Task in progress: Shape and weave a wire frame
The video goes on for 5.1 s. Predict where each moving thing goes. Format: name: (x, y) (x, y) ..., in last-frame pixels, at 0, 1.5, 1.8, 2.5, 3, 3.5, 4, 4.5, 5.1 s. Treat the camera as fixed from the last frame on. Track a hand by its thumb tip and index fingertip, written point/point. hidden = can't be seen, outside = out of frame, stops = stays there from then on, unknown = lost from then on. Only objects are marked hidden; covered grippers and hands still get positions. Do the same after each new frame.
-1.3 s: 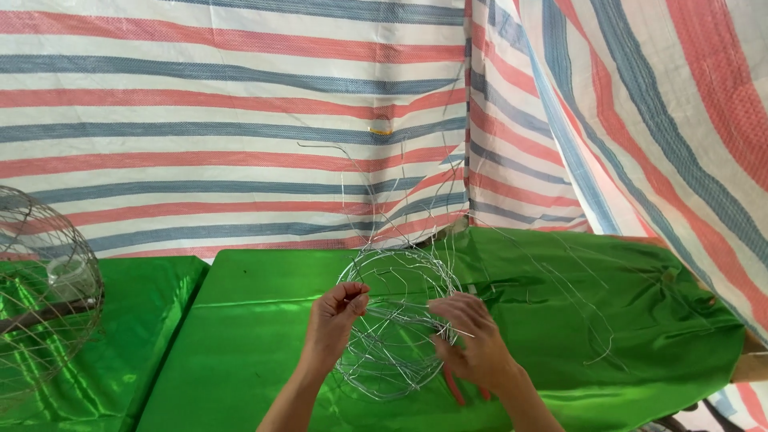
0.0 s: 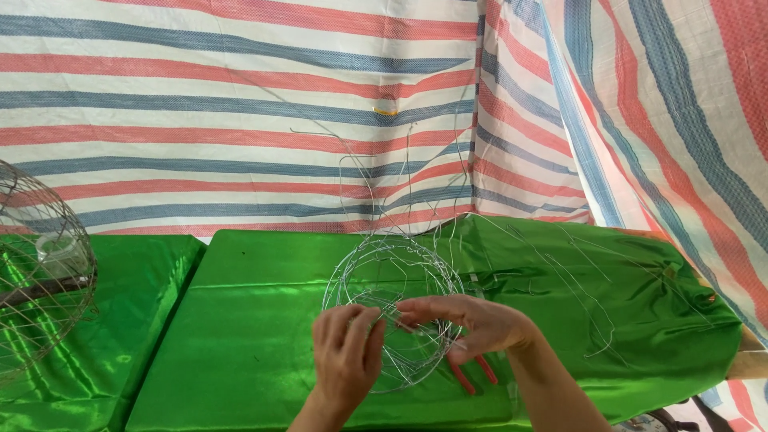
round silver wire frame: (391, 312) (379, 314) (382, 315) (384, 311) (366, 307) stops
left hand: (383, 322)/(378, 312) (396, 322)/(393, 334) (400, 314)/(386, 331) (353, 290)/(356, 276) (248, 362)/(255, 362) (352, 326)/(351, 312) (358, 330)/(355, 323) (352, 324)/(355, 320) (354, 331)/(355, 324)
right hand: (451, 357)/(400, 303) (364, 247)/(376, 272) (404, 254)/(392, 265) (448, 294)/(440, 287) (406, 318)/(403, 295) (403, 319)/(397, 300) (382, 333)/(382, 317) (365, 330)/(372, 319) (372, 322)/(373, 315)

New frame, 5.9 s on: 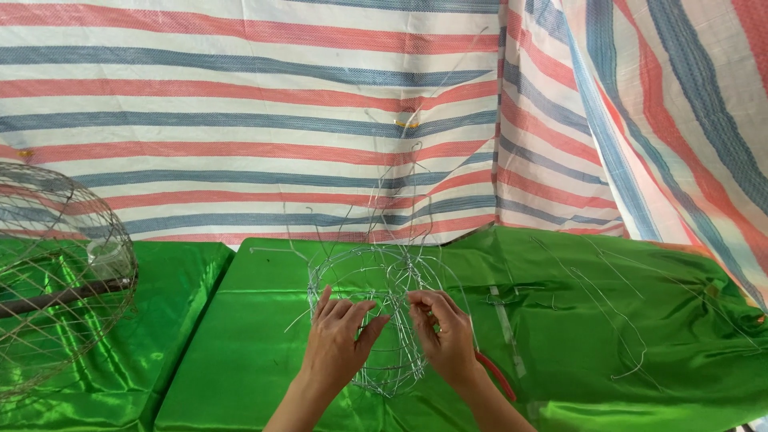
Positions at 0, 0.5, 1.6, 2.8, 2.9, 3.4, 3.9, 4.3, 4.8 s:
round silver wire frame: (374, 317) (374, 317) (367, 318) (370, 317) (371, 316) (367, 315) (366, 316) (363, 318) (355, 322)
left hand: (386, 321)/(375, 304) (361, 306)/(362, 297) (368, 312)/(345, 276) (351, 311)/(328, 300) (350, 313)/(335, 305) (362, 323)/(356, 306) (365, 321)/(356, 301) (364, 316)/(361, 306) (362, 315)/(357, 297)
right hand: (414, 311)/(410, 296) (405, 305)/(399, 279) (371, 338)/(373, 332) (375, 335)/(373, 324) (374, 336)/(373, 324) (368, 339)/(367, 330) (365, 340)/(364, 326) (417, 315)/(408, 314) (418, 321)/(405, 321)

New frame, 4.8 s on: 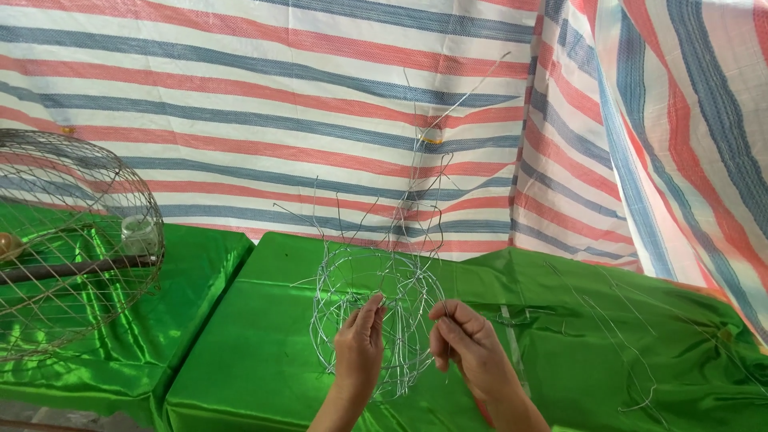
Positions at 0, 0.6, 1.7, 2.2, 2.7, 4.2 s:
left hand: (382, 315)/(378, 298) (381, 312)/(381, 298) (375, 320)/(386, 306) (368, 329)/(379, 302) (364, 335)/(380, 305) (350, 339)/(333, 330)
right hand: (441, 324)/(428, 323) (447, 397)/(433, 397) (454, 355)/(432, 347) (404, 343)/(405, 332) (401, 342)/(404, 329) (398, 343)/(396, 331)

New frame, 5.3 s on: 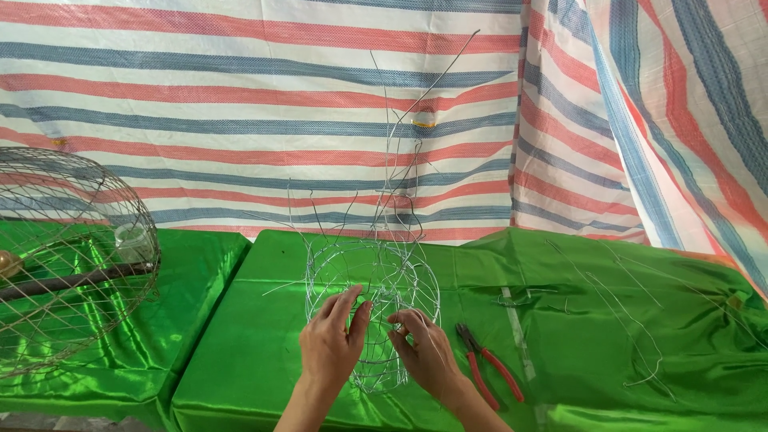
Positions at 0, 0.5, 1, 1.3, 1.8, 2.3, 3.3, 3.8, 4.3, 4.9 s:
round silver wire frame: (373, 312) (372, 313) (369, 315) (366, 317) (369, 314) (367, 314) (340, 310) (345, 306) (356, 307) (364, 307)
left hand: (369, 307)/(359, 287) (327, 283)/(325, 282) (320, 281)/(319, 293) (324, 284)/(323, 295) (323, 289)/(329, 271) (341, 317)/(336, 324) (339, 306)/(339, 307) (342, 299)/(340, 303) (348, 301)/(343, 302) (356, 298)/(348, 301)
right hand: (391, 333)/(392, 321) (391, 330)/(392, 324) (394, 332)/(392, 319) (399, 322)/(396, 314) (397, 323)/(395, 316) (396, 323)/(394, 315) (343, 292)/(328, 290) (381, 333)/(377, 330) (355, 357)/(362, 352) (361, 355)/(354, 344)

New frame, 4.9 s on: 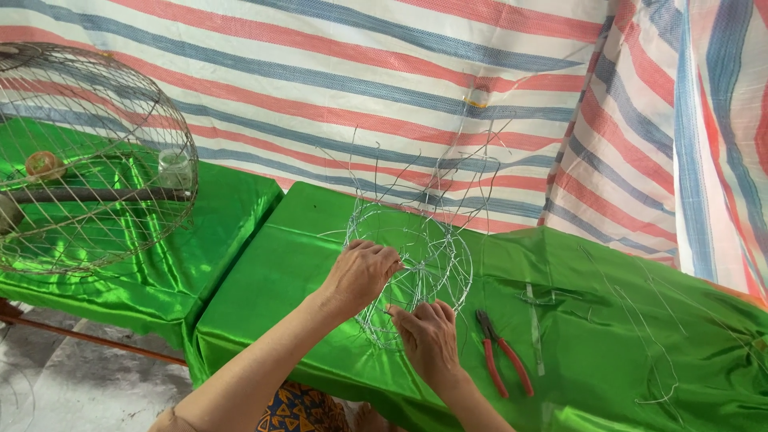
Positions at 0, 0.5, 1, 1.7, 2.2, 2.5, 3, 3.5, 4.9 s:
round silver wire frame: (407, 275) (407, 272) (407, 273) (405, 277) (400, 275) (397, 276) (408, 280) (408, 281) (431, 288)
left hand: (402, 265)/(393, 266) (406, 262)/(396, 265) (409, 262)/(398, 264) (409, 264)/(401, 270) (402, 267)/(399, 270) (407, 271)/(401, 280) (404, 269)/(403, 270) (406, 268)/(404, 282) (416, 290)/(422, 293)
right hand: (396, 321)/(389, 309) (395, 316)/(398, 305) (387, 320)/(395, 307) (434, 261)/(420, 254) (437, 237)/(418, 246) (438, 246)/(415, 255) (457, 249)/(431, 250) (451, 286)/(428, 282) (469, 322)/(448, 312)

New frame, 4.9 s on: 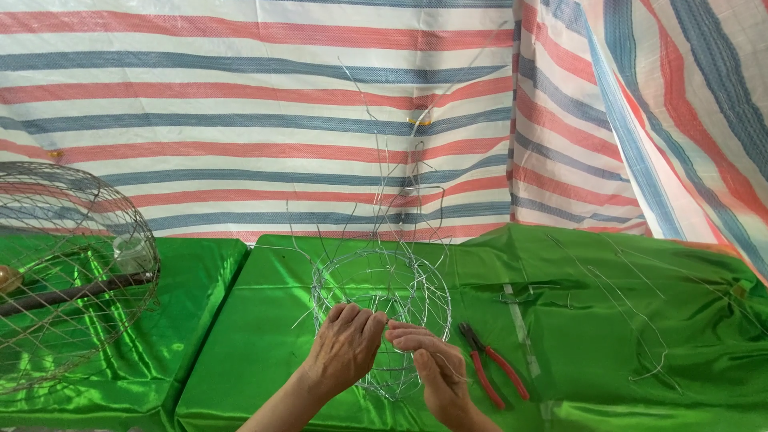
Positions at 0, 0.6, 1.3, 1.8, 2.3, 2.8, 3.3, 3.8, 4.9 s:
left hand: (374, 325)/(381, 326) (374, 320)/(378, 322) (382, 324)/(378, 328) (388, 345)/(383, 336) (394, 336)/(382, 338) (395, 334)/(380, 337) stops
right hand: (416, 350)/(394, 344) (415, 342)/(392, 339) (388, 375)/(385, 372) (398, 369)/(382, 366) (398, 369)/(393, 367) (392, 364)/(393, 351) (425, 360)/(423, 350) (427, 376)/(425, 383) (420, 346)/(419, 364)

